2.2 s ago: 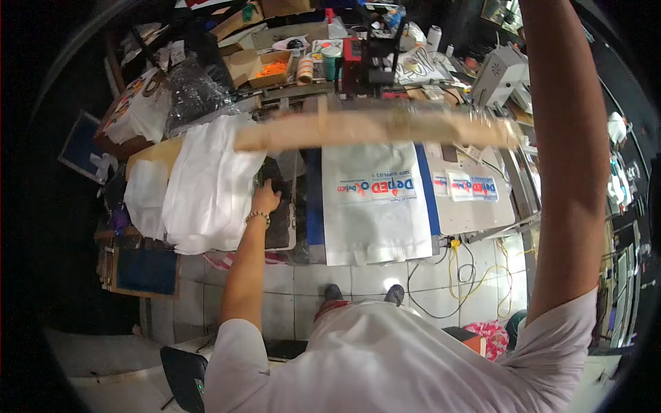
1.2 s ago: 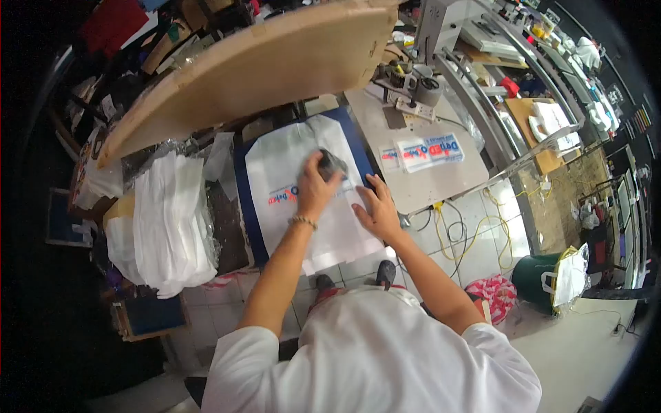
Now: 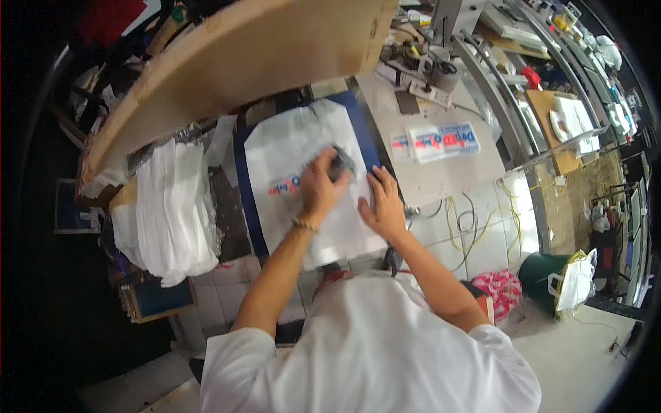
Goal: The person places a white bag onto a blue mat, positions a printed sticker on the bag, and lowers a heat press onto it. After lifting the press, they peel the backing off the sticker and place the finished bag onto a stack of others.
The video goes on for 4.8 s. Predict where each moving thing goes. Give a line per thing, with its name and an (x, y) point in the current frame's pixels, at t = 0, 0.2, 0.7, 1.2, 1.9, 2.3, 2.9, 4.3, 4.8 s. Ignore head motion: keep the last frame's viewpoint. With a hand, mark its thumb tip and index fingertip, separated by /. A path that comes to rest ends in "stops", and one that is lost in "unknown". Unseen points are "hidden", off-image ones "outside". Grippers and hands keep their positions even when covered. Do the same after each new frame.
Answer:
dark rubbing pad: (340, 165) (328, 143) (256, 176) (297, 200) (214, 176) (219, 199) hidden hidden hidden
left hand: (348, 170)/(329, 147) (341, 147)/(319, 125) (277, 175)/(256, 163) (301, 203)/(281, 186) (228, 174)/(194, 163) (218, 190)/(211, 194) (281, 200)/(269, 180) (277, 207)/(270, 183) (274, 207)/(277, 192)
right hand: (364, 197)/(371, 172) (361, 198)/(371, 172) (355, 200)/(359, 176) (356, 199)/(363, 174) (358, 199)/(367, 173) (357, 201)/(368, 175) (555, 117)/(573, 125) (317, 232)/(315, 199) (316, 236)/(313, 206)

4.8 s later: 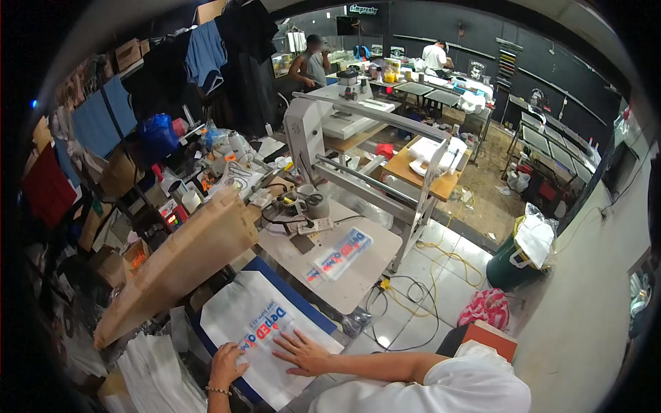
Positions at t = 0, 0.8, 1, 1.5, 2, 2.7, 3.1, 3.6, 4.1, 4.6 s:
clear sticker backing film: (261, 330) (261, 330) (261, 330) (261, 330) (261, 330) (261, 330) (268, 325) (260, 336) (250, 361) hidden
left hand: (246, 362)/(242, 350) (268, 334)/(249, 318) (257, 338)/(234, 324) (257, 331)/(234, 323) (290, 314)/(275, 297) (271, 301)/(270, 292) (272, 301)/(271, 299) (273, 344)/(273, 341) (266, 395)/(264, 395) (270, 412)/(267, 411)
right hand: (289, 369)/(273, 348) (274, 333)/(266, 312) (274, 332)/(267, 310) (278, 324)/(274, 303) (302, 318)/(297, 298) (291, 308)/(281, 294) (290, 305)/(280, 294) (290, 303)/(281, 293) (291, 306)/(282, 293) (328, 351)/(340, 356)

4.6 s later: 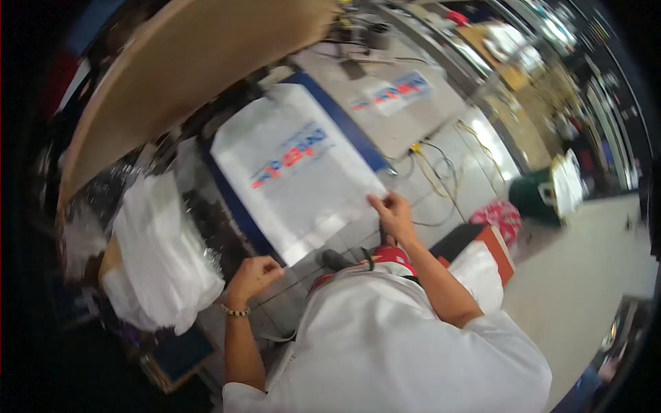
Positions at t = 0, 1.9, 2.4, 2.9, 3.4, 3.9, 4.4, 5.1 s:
white fabric bag: (165, 248) (157, 252) (183, 297) (285, 169) (284, 181) (298, 176) (292, 169) (295, 168)
left hand: (282, 269)/(277, 267) (158, 246)/(154, 251) (224, 311)/(223, 309) (291, 148)/(287, 125) (304, 169)/(288, 147) (260, 166)/(244, 153) (232, 174)/(221, 169) (336, 165)/(315, 139)
right hand: (368, 196)/(378, 205) (483, 302)/(490, 307) (282, 289)/(234, 249) (359, 200)/(352, 197) (350, 228)/(352, 208) (388, 186)/(398, 189) (347, 149)/(349, 140) (377, 114)/(384, 104)

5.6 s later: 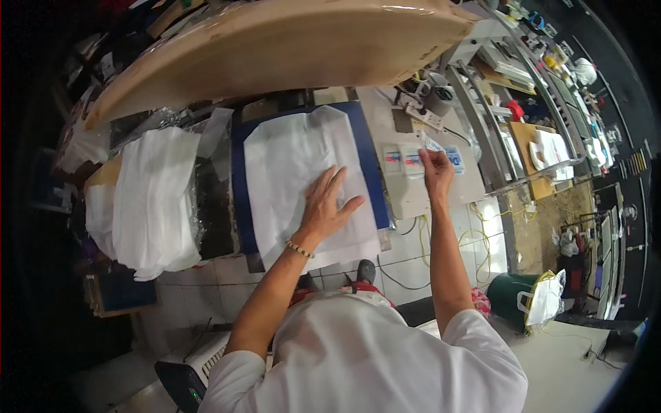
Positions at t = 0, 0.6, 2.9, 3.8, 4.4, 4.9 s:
heat press upper platen with handle: (284, 50) (284, 50) (301, 186) (285, 211) (268, 197) (264, 177)
printed logo transfer sticker: (432, 146) (305, 183) hidden hidden hidden hidden
left hand: (358, 198)/(341, 167) (275, 183)/(262, 168) unknown
right hand: (415, 154)/(419, 155) (310, 205)/(312, 180) (363, 311)/(384, 308) (295, 302)/(301, 288) (292, 298)/(305, 285) (293, 292)/(308, 281)

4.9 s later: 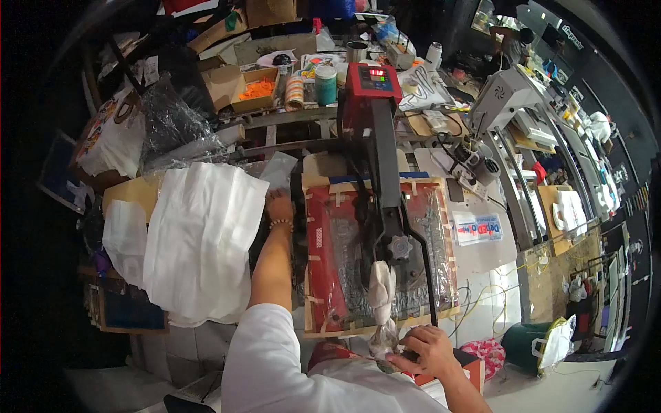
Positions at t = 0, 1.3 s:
heat press upper platen with handle: (380, 253) (362, 301)
left hand: (290, 198)/(279, 184) (176, 286)/(162, 283)
right hand: (389, 355)/(405, 344) (294, 330)/(307, 312)

